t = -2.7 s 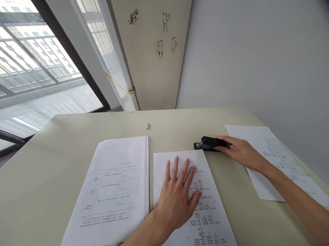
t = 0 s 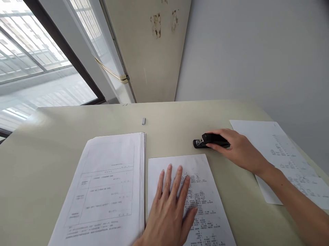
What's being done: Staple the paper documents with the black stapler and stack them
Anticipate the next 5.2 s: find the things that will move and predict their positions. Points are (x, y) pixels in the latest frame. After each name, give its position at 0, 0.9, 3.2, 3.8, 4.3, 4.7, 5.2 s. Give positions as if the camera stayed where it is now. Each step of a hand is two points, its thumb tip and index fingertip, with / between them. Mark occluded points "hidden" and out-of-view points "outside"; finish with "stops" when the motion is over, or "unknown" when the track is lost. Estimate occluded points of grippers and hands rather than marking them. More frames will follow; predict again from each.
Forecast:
printed paper document: (188, 202) (188, 202) (286, 153) (273, 156) (274, 157) (282, 161) (282, 161)
right hand: (208, 143)/(206, 134) (215, 167)/(217, 159) (301, 129)/(299, 134) (284, 135)/(286, 132) (276, 133)/(278, 130) (223, 143)/(226, 127) (209, 146)/(211, 140)

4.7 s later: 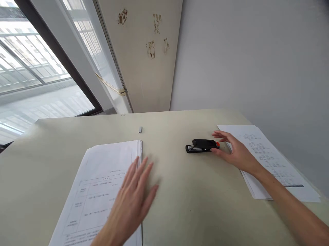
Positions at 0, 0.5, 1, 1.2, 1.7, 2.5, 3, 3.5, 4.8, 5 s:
black stapler with orange button: (203, 146) (201, 147) (191, 169) (189, 169) (185, 170) (190, 169) (193, 168) (192, 169) (197, 167) (194, 176)
left hand: (155, 186)/(153, 162) (128, 177)/(126, 159) (174, 184)/(178, 168) (175, 185)/(179, 168) (175, 186)/(179, 169) (178, 171)/(180, 172) (179, 171)/(179, 170) (179, 174)/(178, 170) (157, 153)/(174, 159) (161, 157)/(173, 156)
right hand: (212, 148)/(214, 134) (200, 150)/(202, 145) (190, 173)/(189, 167) (184, 173)/(181, 167) (184, 172)/(180, 167) (192, 173)/(185, 168) (210, 162)/(203, 160) (207, 162)/(202, 163) (202, 163)/(196, 169) (199, 167)/(198, 181)

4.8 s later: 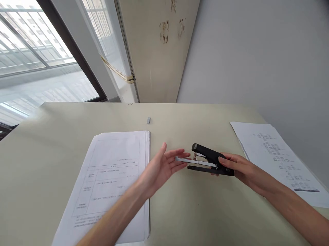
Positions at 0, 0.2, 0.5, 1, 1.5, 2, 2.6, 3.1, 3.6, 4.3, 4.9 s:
black stapler with orange button: (211, 161) (208, 170) (214, 181) (230, 156) (216, 156) (213, 156) stops
gray strip of staples: hidden hidden (170, 163) (174, 165) (178, 175) (180, 174) (189, 178) (204, 170) (218, 170) (264, 139) hidden
left hand: (168, 143)/(185, 151) (170, 148)/(184, 148) (169, 151)/(177, 152) (160, 147)/(184, 152) (162, 150)/(192, 161) (165, 152)/(191, 160) (180, 159)/(197, 161) (204, 168)/(211, 179) (212, 176)/(213, 188) (177, 168)/(177, 176) (161, 166)/(161, 170)
right hand: (216, 157)/(206, 163) (213, 161)/(209, 175) (217, 170)/(217, 185) (237, 161)/(233, 158) (219, 162)/(220, 157) (219, 175)/(221, 164) (197, 178)/(191, 176) (212, 171)/(206, 168) (228, 171)/(223, 168) (266, 140)/(268, 141) (261, 138)/(261, 135)

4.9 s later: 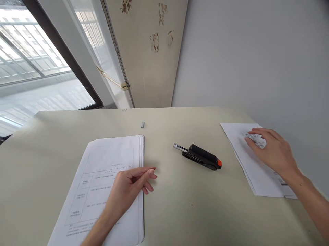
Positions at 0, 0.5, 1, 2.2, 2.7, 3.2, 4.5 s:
silver strip of staples: (142, 124) (142, 124) (142, 124) (146, 123) (147, 124) hidden (154, 128)
left hand: (153, 169)/(154, 173) (49, 161)/(47, 165) unknown
right hand: (248, 138)/(248, 135) (221, 142)/(217, 136) (206, 152)/(202, 143) (198, 160)/(196, 151) stops

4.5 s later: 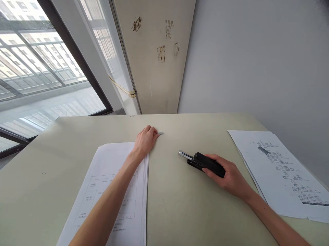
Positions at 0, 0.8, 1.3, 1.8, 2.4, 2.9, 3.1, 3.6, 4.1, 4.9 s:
black stapler with orange button: (206, 165) (206, 164) (210, 166) (210, 166) (209, 169) (206, 171) (206, 172) stops
left hand: (158, 133)/(157, 135) (162, 138)/(164, 132) (164, 138)/(163, 133) (183, 166)/(189, 158) (192, 175)/(191, 167) (191, 177)/(189, 168) (191, 180)/(188, 171) (193, 179)/(189, 170) (188, 175)/(186, 171) (164, 144)/(162, 138)
right hand: (204, 169)/(202, 159) (204, 168)/(202, 159) (212, 172)/(208, 162) (210, 171)/(207, 162) (212, 176)/(205, 163) (224, 168)/(216, 163) (225, 168)/(216, 164) (225, 168)/(220, 161) (216, 175)/(210, 168) (216, 176)/(211, 168)

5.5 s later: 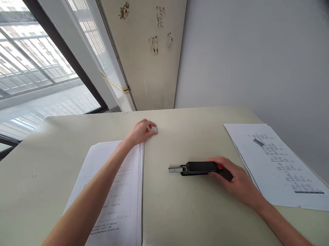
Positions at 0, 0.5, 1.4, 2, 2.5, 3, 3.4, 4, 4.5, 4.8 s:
silver strip of staples: (156, 129) (167, 143) (184, 182) (190, 196) (181, 186) (176, 169) (177, 169) (177, 169) (181, 168) (184, 168)
left hand: (158, 132)/(156, 128) (169, 147)/(168, 142) (186, 189)/(186, 174) (193, 216)/(199, 190) (181, 189)/(184, 185) (175, 172)/(175, 169) (175, 172)/(174, 168) (174, 188)/(175, 167) (179, 186)/(182, 166) (183, 187)/(186, 166)
right hand: (210, 170)/(206, 163) (210, 170)/(206, 163) (202, 187)/(198, 182) (187, 195)/(195, 190) (200, 194)/(195, 173) (232, 172)/(223, 165) (233, 172)/(225, 165) (210, 174)/(204, 160) (204, 172)/(203, 165) (204, 173)/(204, 166)

